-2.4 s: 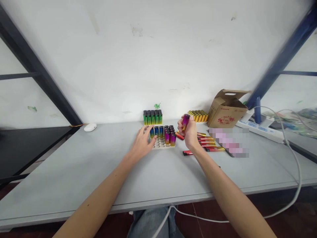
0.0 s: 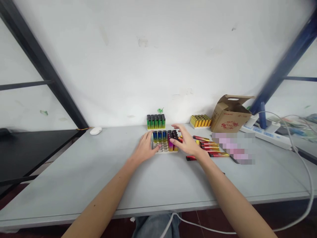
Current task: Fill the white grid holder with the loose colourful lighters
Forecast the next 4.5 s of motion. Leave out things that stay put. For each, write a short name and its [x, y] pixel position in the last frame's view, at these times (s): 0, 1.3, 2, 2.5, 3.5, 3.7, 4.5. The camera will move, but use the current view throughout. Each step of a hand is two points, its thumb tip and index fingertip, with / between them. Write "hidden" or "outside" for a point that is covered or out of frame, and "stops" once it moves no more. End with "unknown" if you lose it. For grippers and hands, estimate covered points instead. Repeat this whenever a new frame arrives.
red and gold lighter: hidden [178, 135] [176, 136] [175, 136] [176, 137] [176, 131] [183, 126]
left hand: [160, 145]/[155, 132] [157, 152]/[151, 136] [157, 149]/[151, 134] [156, 150]/[151, 136] [155, 147]/[151, 138] stops
right hand: [171, 141]/[171, 127] [165, 148]/[168, 137] [164, 147]/[170, 135] [171, 138]/[175, 136] [176, 138]/[176, 137] [176, 133]/[176, 131] [186, 122]/[185, 124]

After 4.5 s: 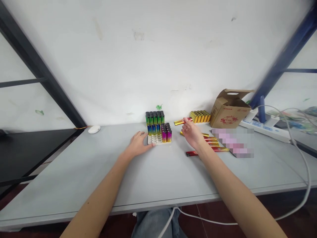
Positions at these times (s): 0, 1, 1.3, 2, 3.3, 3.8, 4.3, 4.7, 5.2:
white grid holder: [159, 139] [159, 139] [159, 139] [159, 139] [165, 145] [165, 145] [167, 144] [164, 144] [164, 144]
red and gold lighter: [183, 122] [188, 125] [196, 125] [183, 128] [166, 134] stops
red and gold lighter: [182, 134] [182, 134] [182, 134] [182, 134] [182, 134] [182, 134] [182, 134] [184, 134] [183, 119]
left hand: [155, 144]/[151, 135] [154, 144]/[150, 134] [154, 144]/[150, 134] [154, 144]/[149, 134] [164, 150]/[158, 137] [163, 150]/[158, 138] [163, 150]/[158, 137] [160, 150]/[154, 137] [160, 150]/[154, 138]
right hand: [185, 118]/[184, 120] [189, 116]/[187, 123] [200, 115]/[197, 124] [182, 124]/[183, 130] [167, 135]/[164, 133] [168, 134]/[166, 127] [185, 123]/[181, 121] [182, 136]/[181, 134] [181, 115]/[185, 119]

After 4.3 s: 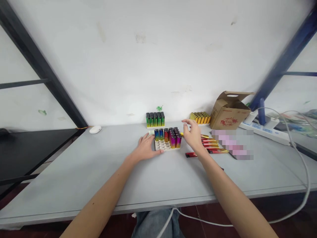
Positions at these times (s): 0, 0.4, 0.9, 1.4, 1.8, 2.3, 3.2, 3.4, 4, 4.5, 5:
red and gold lighter: [182, 135] [183, 135] [181, 121] [183, 118] [183, 121] [186, 123] [183, 126] [181, 128] [187, 122] [164, 134] [163, 136]
right hand: [185, 125]/[181, 122] [183, 137]/[181, 135] [181, 116]/[185, 121] [185, 117]/[183, 117] [184, 118]/[181, 119] [182, 121]/[180, 121] [182, 121]/[182, 124] [180, 122]/[180, 126] [186, 115]/[185, 119] [166, 133]/[164, 131] [163, 138]/[160, 133]

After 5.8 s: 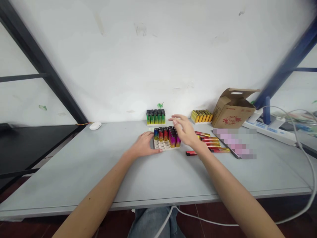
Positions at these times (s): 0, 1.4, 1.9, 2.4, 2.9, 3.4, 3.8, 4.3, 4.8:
red and gold lighter: [203, 134] [182, 123] [187, 123] [185, 124] [184, 125] [184, 121] [180, 120] [164, 124] [157, 129]
right hand: [175, 122]/[169, 121] [181, 125]/[179, 122] [188, 114]/[187, 122] [184, 118]/[185, 122] [184, 118]/[184, 123] [184, 114]/[182, 116] [179, 117]/[178, 115] [165, 125]/[168, 123] [158, 128]/[158, 125]

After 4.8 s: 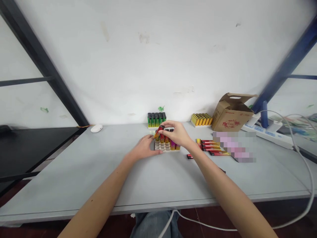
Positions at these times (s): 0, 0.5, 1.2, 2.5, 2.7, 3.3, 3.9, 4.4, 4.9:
red and gold lighter: [191, 156] [191, 156] [191, 156] [188, 136] [188, 136] [189, 136] [198, 128] [195, 134] [191, 131]
right hand: [160, 131]/[160, 128] [158, 136]/[157, 131] [194, 158]/[190, 146] [183, 139]/[183, 138] [183, 139]/[183, 138] [184, 139]/[184, 138] [199, 117]/[192, 126] [194, 125]/[197, 134] [190, 127]/[191, 131]

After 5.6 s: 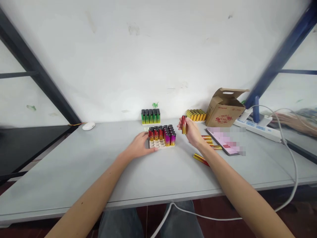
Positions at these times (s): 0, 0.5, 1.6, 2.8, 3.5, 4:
red and gold lighter: [184, 124] [161, 133] stops
red and gold lighter: [194, 138] [194, 138] hidden [181, 135] [182, 127] [181, 128]
right hand: [185, 118]/[180, 120] [166, 131]/[164, 128] [181, 124]/[177, 121] [180, 136]/[177, 135] [180, 129]/[179, 129] [179, 131]/[178, 131]

